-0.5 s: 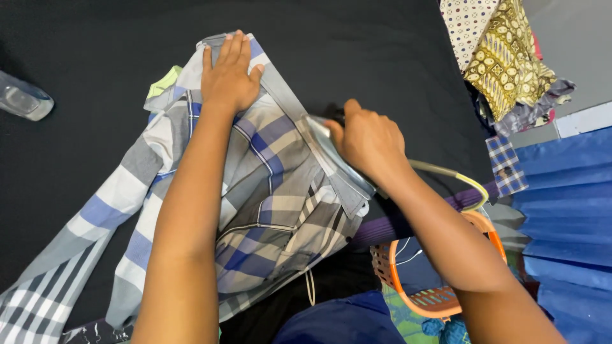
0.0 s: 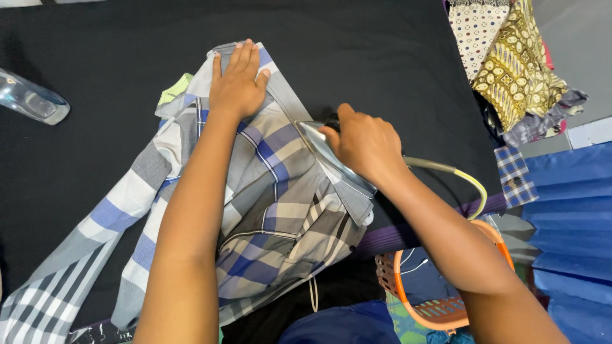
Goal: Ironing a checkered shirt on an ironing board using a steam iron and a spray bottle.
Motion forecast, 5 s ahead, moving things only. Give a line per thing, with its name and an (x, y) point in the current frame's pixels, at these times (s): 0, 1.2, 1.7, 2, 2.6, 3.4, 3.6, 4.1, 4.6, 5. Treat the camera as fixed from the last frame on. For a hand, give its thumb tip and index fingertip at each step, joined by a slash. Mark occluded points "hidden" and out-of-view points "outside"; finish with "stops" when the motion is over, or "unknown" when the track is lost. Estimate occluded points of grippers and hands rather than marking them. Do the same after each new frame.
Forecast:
steam iron: (337, 159) (300, 81) (300, 74) (302, 78) (300, 76) (313, 117) (323, 136) (345, 169) (360, 199) (369, 201)
left hand: (264, 70)/(253, 48) (248, 66)/(239, 39) (254, 70)/(238, 45) (256, 70)/(238, 44) (240, 70)/(245, 52) (249, 69)/(244, 55) (252, 68)/(244, 56) (257, 70)/(242, 56) stops
right hand: (324, 126)/(348, 128) (278, 43)/(301, 44) (278, 36)/(300, 35) (281, 41)/(304, 40) (274, 47)/(296, 43) (291, 84)/(312, 83) (303, 104)/(326, 102) (326, 140)/(351, 141) (343, 182)/(369, 179) (356, 195)/(370, 184)

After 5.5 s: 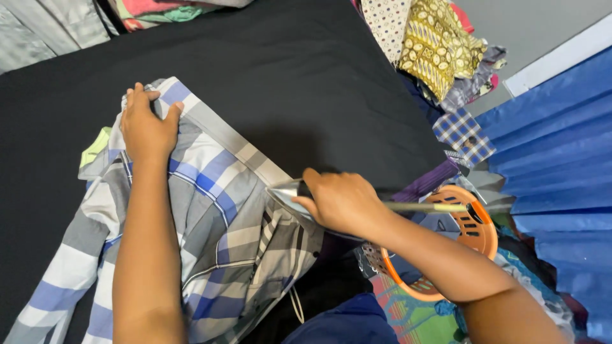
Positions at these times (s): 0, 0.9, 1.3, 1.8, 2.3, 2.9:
steam iron: (316, 204) (320, 214) (350, 132) (345, 28) (322, 11) (315, 14)
left hand: (181, 109)/(160, 99) (176, 107)/(158, 97) (170, 107)/(154, 96) (169, 106)/(152, 93) (165, 107)/(149, 94) (152, 102)/(143, 89)
right hand: (301, 203)/(315, 190) (306, 217)/(320, 203) (360, 118)/(368, 112) (373, 13)/(372, 25) (345, 11)/(341, 26) (276, 145)/(276, 144)

